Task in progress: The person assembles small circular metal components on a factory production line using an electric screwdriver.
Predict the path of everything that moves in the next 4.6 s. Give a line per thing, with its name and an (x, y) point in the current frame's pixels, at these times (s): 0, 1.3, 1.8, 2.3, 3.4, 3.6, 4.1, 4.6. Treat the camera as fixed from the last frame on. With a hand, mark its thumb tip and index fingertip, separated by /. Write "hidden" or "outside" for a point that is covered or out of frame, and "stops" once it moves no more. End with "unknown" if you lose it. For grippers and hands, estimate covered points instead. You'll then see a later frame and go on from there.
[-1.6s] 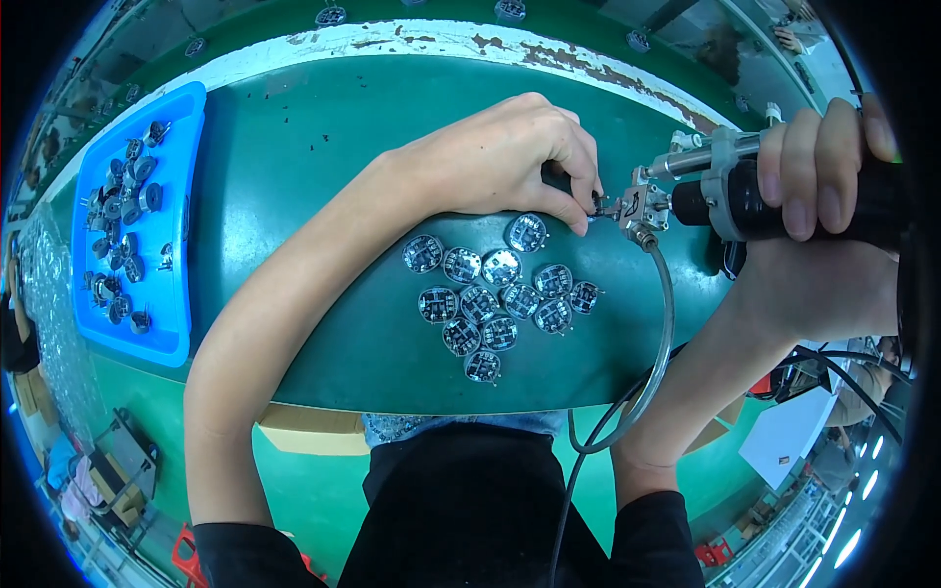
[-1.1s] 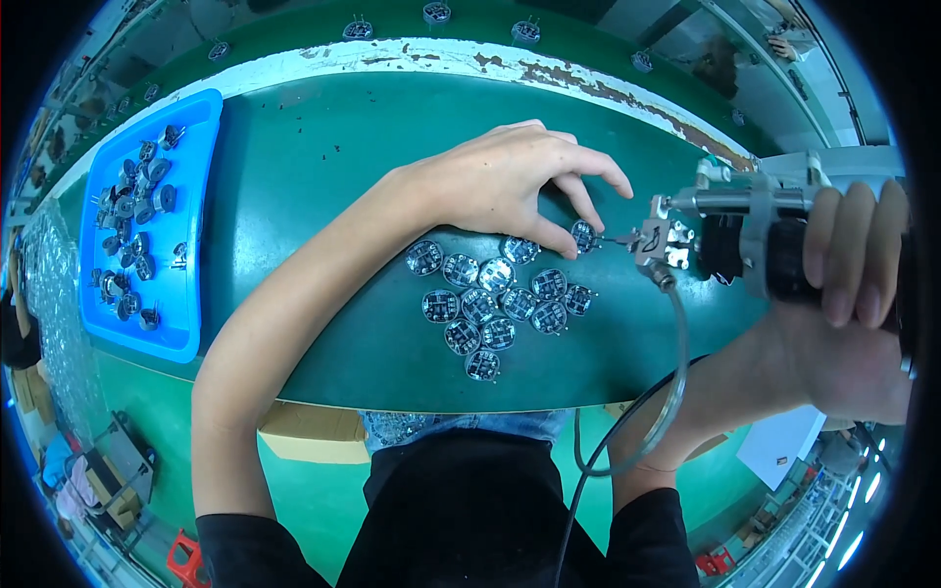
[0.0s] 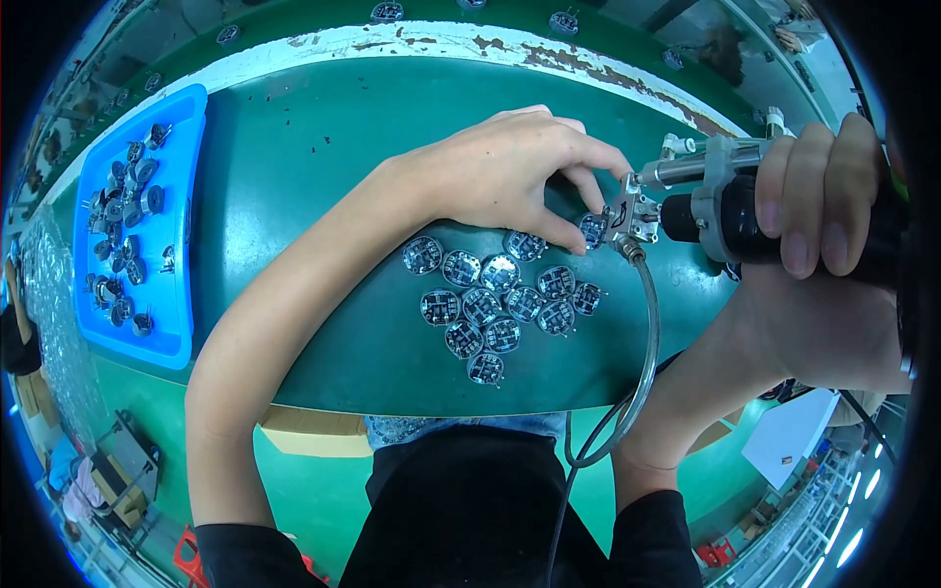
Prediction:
black and green electric screwdriver: (743, 218) (829, 273) (823, 267) (781, 234) (769, 227) (765, 225) (766, 223) (785, 215)
round metal component: (593, 229) (580, 252) stops
round metal component: (470, 3) (514, 8) (633, 184) (618, 210) (614, 210) (614, 209) (610, 209) (622, 210)
left hand: (571, 245)/(624, 178) (514, 14)/outside (586, 201)/(594, 183) (576, 226)/(590, 210) (580, 226)/(593, 209) (580, 225)/(593, 209) (579, 226)/(590, 212) (577, 231)/(596, 219)

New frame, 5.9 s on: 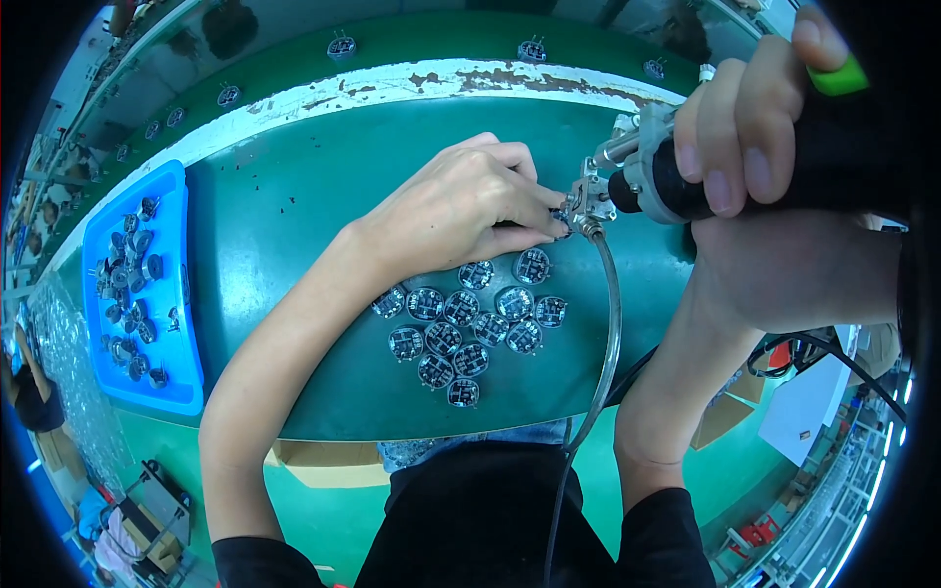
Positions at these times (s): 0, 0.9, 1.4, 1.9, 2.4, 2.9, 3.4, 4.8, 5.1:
black and green electric screwdriver: (691, 173) (710, 112) (814, 209) (773, 186) (739, 220) (675, 193) (651, 189) (676, 198) (665, 200)
round metal component: (562, 222) (561, 217) (469, 228) (448, 236) stops
round metal component: (341, 47) (341, 47) (341, 47) (399, 31) (513, 208) (489, 209) (486, 211) (517, 245) (515, 246)
left hand: (533, 244)/(545, 229) (541, 252)/(554, 234) (457, 232)/(461, 217) (421, 44)/(402, 36) (515, 227)/(524, 205) (519, 226)/(530, 209) (520, 224)/(530, 208) (516, 264)/(545, 246) (517, 263)/(539, 246)

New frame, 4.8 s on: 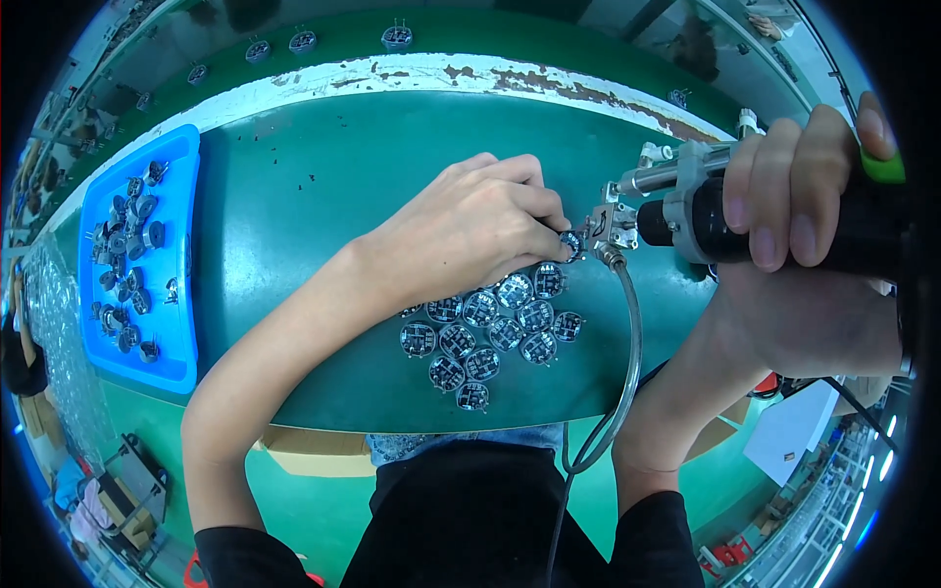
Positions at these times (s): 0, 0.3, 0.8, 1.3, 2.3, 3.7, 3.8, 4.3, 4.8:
black and green electric screwdriver: (718, 219) (711, 220) (702, 221) (761, 253) (770, 260) (739, 237) (737, 236) (721, 212) (815, 376)
bunch of round metal components: (482, 334) (482, 334) (482, 334) (482, 334) (482, 334) (482, 334) (482, 334) (482, 334) (480, 382)
left hand: (532, 266)/(562, 251) (533, 265)/(557, 250) (532, 265)/(554, 250) (551, 247)/(558, 227) (556, 261)/(583, 223) (567, 270)/(571, 236) (567, 270)/(570, 236) (566, 271)/(562, 236) (574, 317)/(578, 277)

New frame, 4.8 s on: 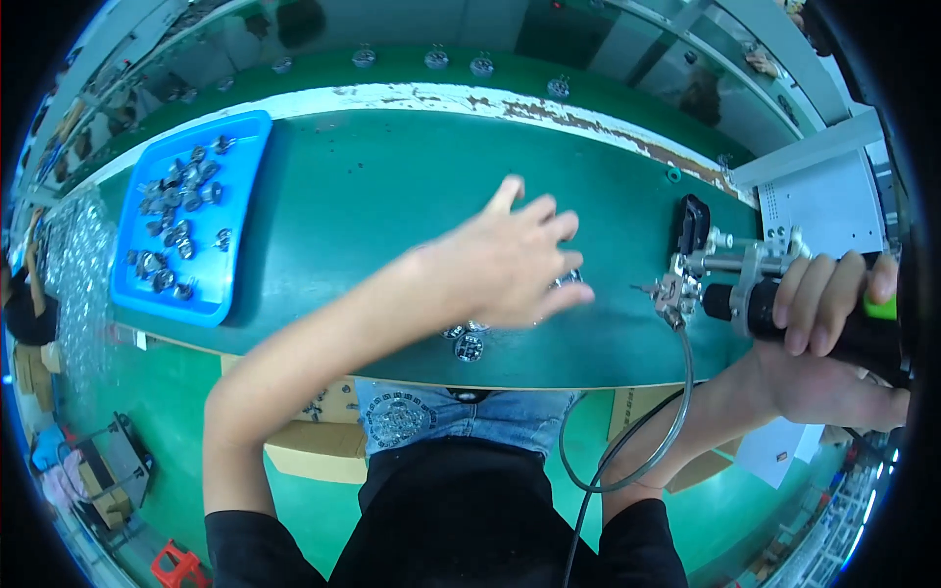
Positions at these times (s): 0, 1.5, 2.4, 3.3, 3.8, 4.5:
black and green electric screwdriver: (772, 310) (757, 301) (762, 402) (742, 364) (762, 311) (713, 243)
round metal component: (363, 57) (363, 57) (363, 57) (363, 57) (363, 57) (485, 62)
left hand: (563, 300)/(567, 270) (316, 327)/(289, 286) (553, 315)/(574, 295) (559, 274)/(577, 214) (383, 181)/(346, 131) (484, 72)/(484, 65)

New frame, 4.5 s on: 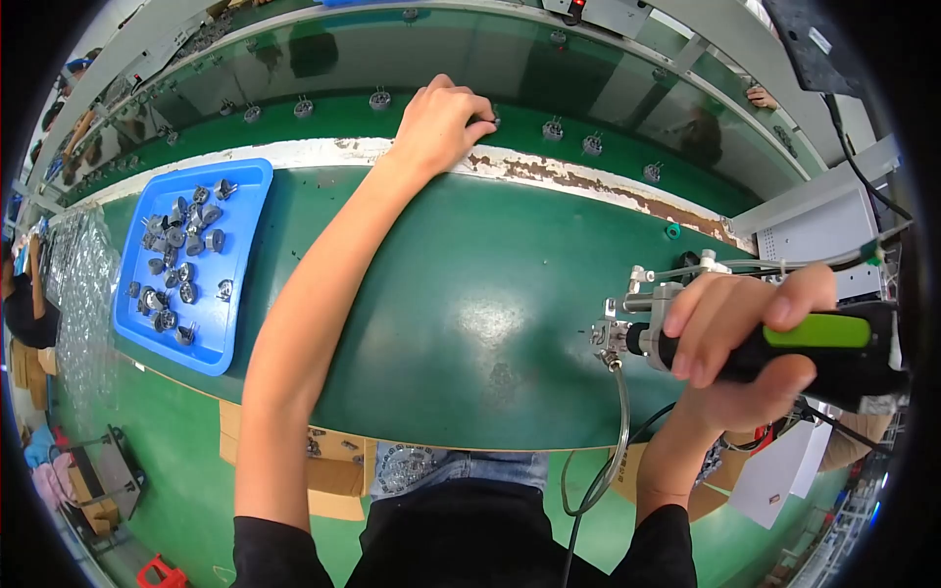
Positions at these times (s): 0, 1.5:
black and green electric screwdriver: (698, 343) (658, 343)
round metal component: (487, 119) (538, 335)
left hand: (487, 127)/(487, 119) (525, 363)/(528, 349)
right hand: (803, 420)/(775, 287) (786, 377)/(767, 318)

